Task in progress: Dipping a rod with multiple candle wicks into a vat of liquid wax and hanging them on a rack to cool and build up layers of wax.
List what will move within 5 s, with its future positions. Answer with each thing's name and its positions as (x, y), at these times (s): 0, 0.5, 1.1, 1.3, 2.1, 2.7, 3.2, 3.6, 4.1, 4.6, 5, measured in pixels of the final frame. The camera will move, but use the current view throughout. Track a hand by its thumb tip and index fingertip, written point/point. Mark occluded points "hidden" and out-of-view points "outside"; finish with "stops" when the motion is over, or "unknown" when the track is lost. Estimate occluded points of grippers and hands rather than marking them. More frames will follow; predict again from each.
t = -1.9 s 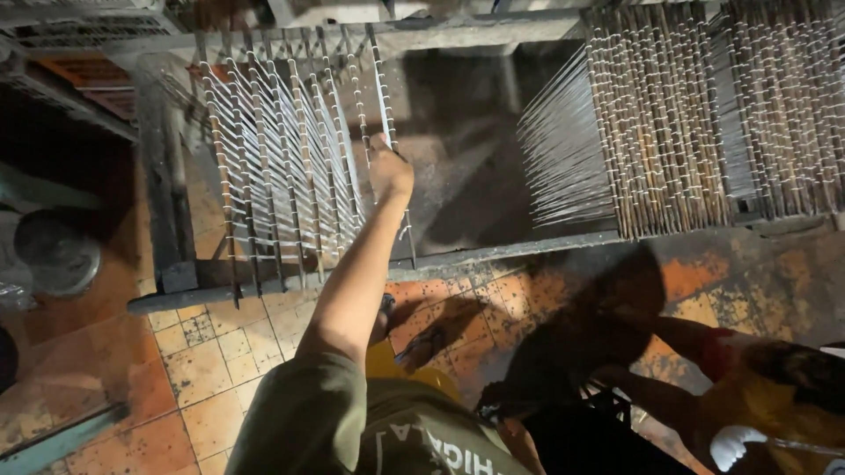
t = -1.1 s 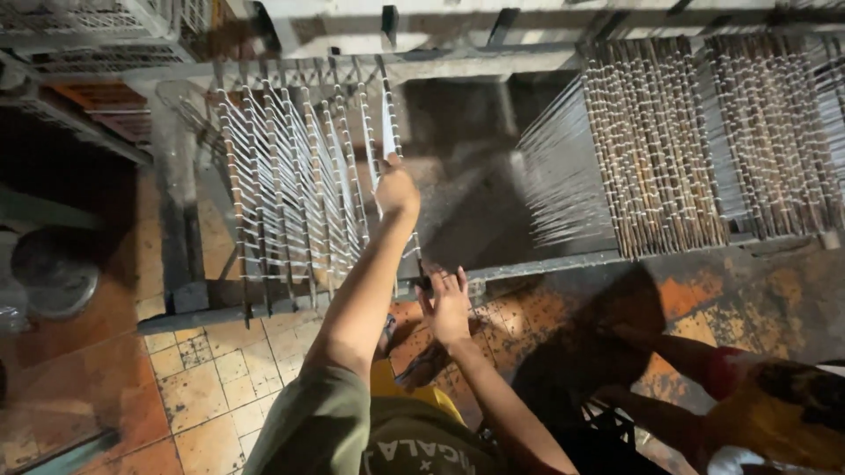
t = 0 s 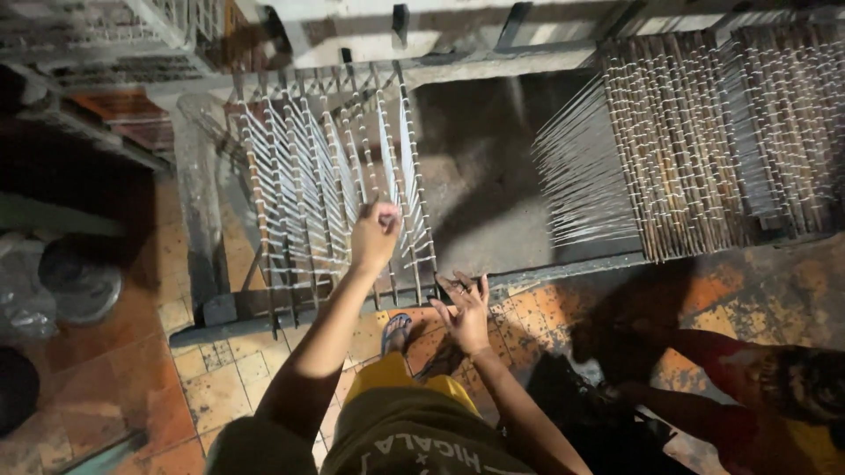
wooden rod with thin white wicks: (625, 158) (625, 158) (625, 158) (625, 158) (597, 162) (790, 131) outside outside outside outside outside
left hand: (400, 220)/(396, 214) (434, 226)/(439, 227) (605, 221)/(598, 217) (628, 203)/(608, 188) (603, 187)/(594, 181) (790, 176)/(790, 158) outside outside outside outside unknown
right hand: (432, 302)/(438, 279) (436, 303)/(443, 279) (638, 252)/(654, 235) (655, 243)/(669, 223) (680, 242)/(695, 224) (529, 430)/(536, 427) outside outside outside outside unknown

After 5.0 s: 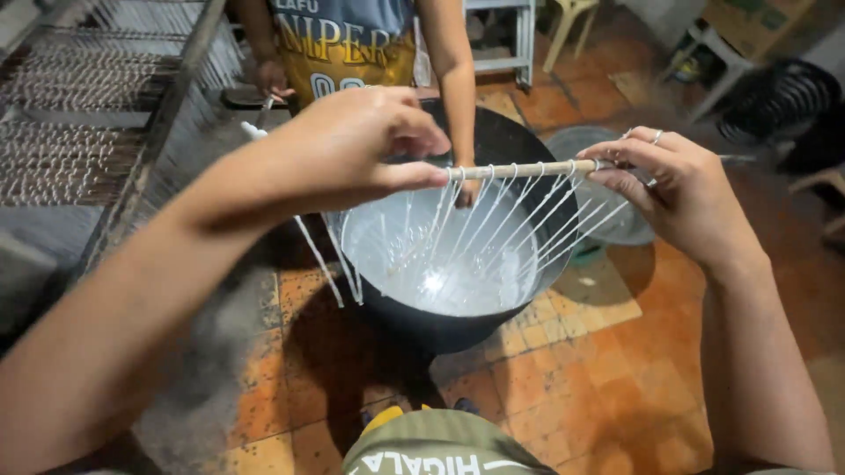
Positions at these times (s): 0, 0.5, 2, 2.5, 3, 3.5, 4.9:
wooden rod with thin white wicks: (442, 174) (567, 133) (491, 91) (497, 98) (507, 102) (504, 118) (489, 137)
left hand: (447, 190)/(443, 170) (583, 140)/(568, 132) (494, 102)/(488, 85) (507, 101)/(497, 103) (515, 105)/(504, 104) (520, 114)/(510, 114) (503, 134)/(492, 133)
right hand: (594, 184)/(583, 161) (686, 133)/(677, 116) (586, 83)/(576, 67) (588, 80)/(570, 61) (598, 78)/(587, 52) (592, 156)/(597, 149) (711, 79)/(726, 67)

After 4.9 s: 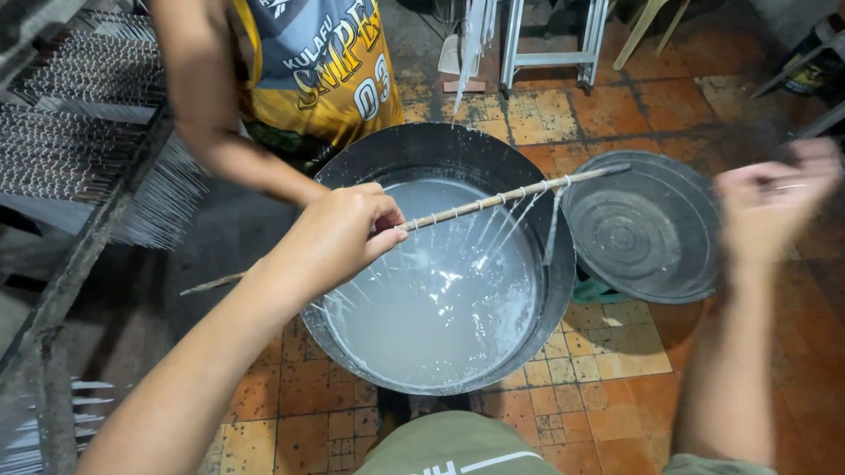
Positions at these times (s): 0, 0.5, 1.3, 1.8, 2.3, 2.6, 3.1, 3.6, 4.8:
wooden rod with thin white wicks: (407, 227) (397, 227) (410, 239) (407, 242) (408, 236) (416, 239) (404, 202) (406, 214) (424, 279)
left hand: (405, 238)/(396, 233) (386, 237)/(385, 233) (398, 244)/(399, 238) (401, 247)/(399, 242) (395, 241)/(393, 227) (400, 249)/(397, 240) (394, 210)/(389, 206) (391, 223)/(385, 221) (412, 289)/(410, 287)
right hand: (743, 174)/(767, 164) (549, 234)/(558, 205) (573, 230)/(595, 201) (521, 234)/(514, 217) (520, 230)/(511, 215) (522, 230)/(511, 214) (508, 260)/(501, 247) (485, 318)/(488, 311) (492, 314)/(490, 312)

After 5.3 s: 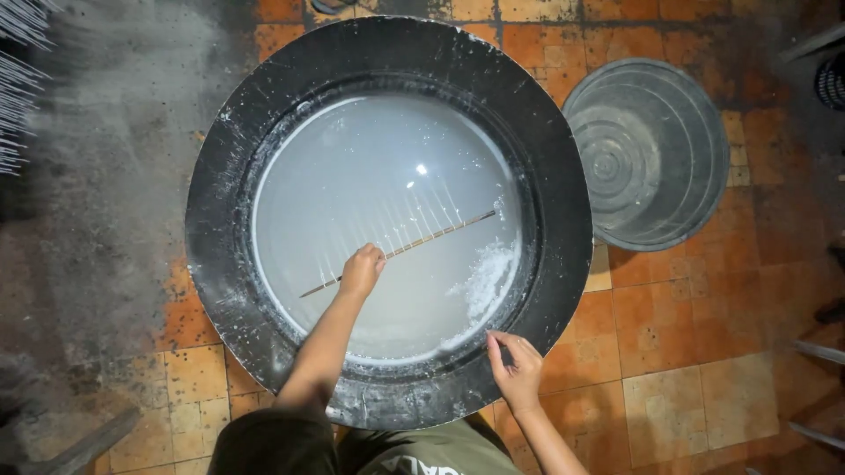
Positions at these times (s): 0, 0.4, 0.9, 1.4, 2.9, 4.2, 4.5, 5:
wooden rod with thin white wicks: (399, 252) (397, 251) (398, 254) (404, 242) (483, 407) (476, 402) (473, 387) (453, 423)
left hand: (382, 263)/(380, 263) (382, 262)/(380, 262) (381, 261)/(379, 265) (382, 255)/(366, 254) (426, 446)/(412, 431) (423, 431)/(444, 433) (434, 390)/(420, 377) (418, 433)/(398, 447)
right hand: (490, 338)/(487, 337) (489, 337)/(486, 336) (491, 343)/(488, 343) (516, 337)/(517, 322) (608, 385)/(613, 374) (576, 374)/(584, 362) (575, 395)/(580, 382) (574, 401)/(584, 372)

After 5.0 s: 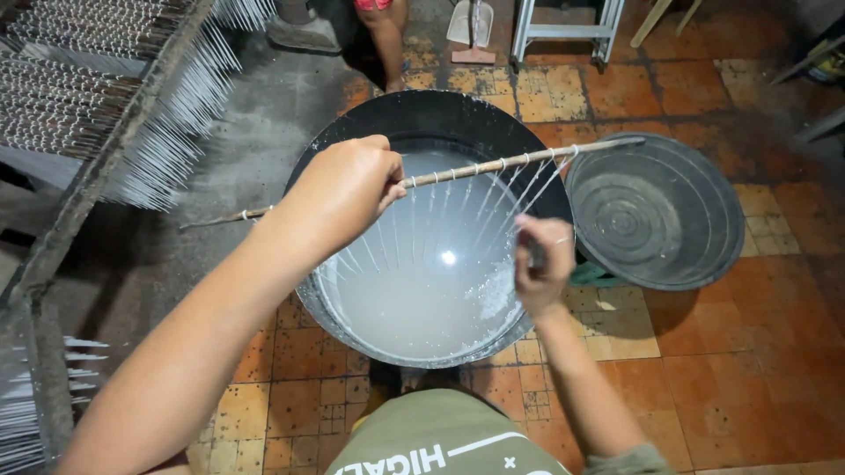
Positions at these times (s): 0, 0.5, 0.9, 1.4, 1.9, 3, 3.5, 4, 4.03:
wooden rod with thin white wicks: (412, 182) (417, 183) (413, 143) (418, 196) (420, 258) (413, 180) (398, 148) (402, 155) (403, 156)
left hand: (394, 185)/(384, 192) (394, 182)/(388, 195) (391, 148)/(386, 155) (397, 205)/(393, 205) (411, 265)/(408, 264) (396, 192)/(389, 190) (386, 160)/(377, 157) (390, 165)/(383, 163) (391, 165)/(384, 163)
right hand: (512, 245)/(516, 224) (469, 273)/(472, 247) (461, 311)/(466, 288) (469, 305)/(473, 294) (474, 294)/(477, 301) (474, 308)/(475, 301) (483, 261)/(479, 256) (512, 174)/(500, 129) (513, 174)/(502, 129)

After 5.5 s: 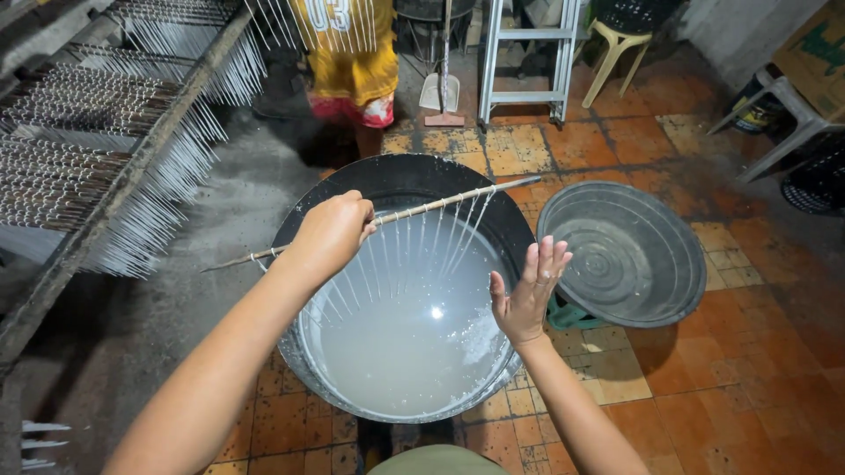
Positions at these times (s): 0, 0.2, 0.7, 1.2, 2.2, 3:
wooden rod with thin white wicks: (376, 222) (374, 222) (372, 224) (374, 225) (395, 284) (397, 306)
left hand: (370, 230)/(362, 229) (368, 230)/(361, 229) (364, 233)/(359, 231) (367, 232)/(360, 233) (387, 289)/(383, 291) (392, 312)/(390, 312)
right hand: (491, 271)/(532, 244) (490, 273)/(530, 246) (483, 266)/(519, 235) (582, 236)/(597, 208) (461, 346)/(466, 326) (462, 341)/(463, 325)

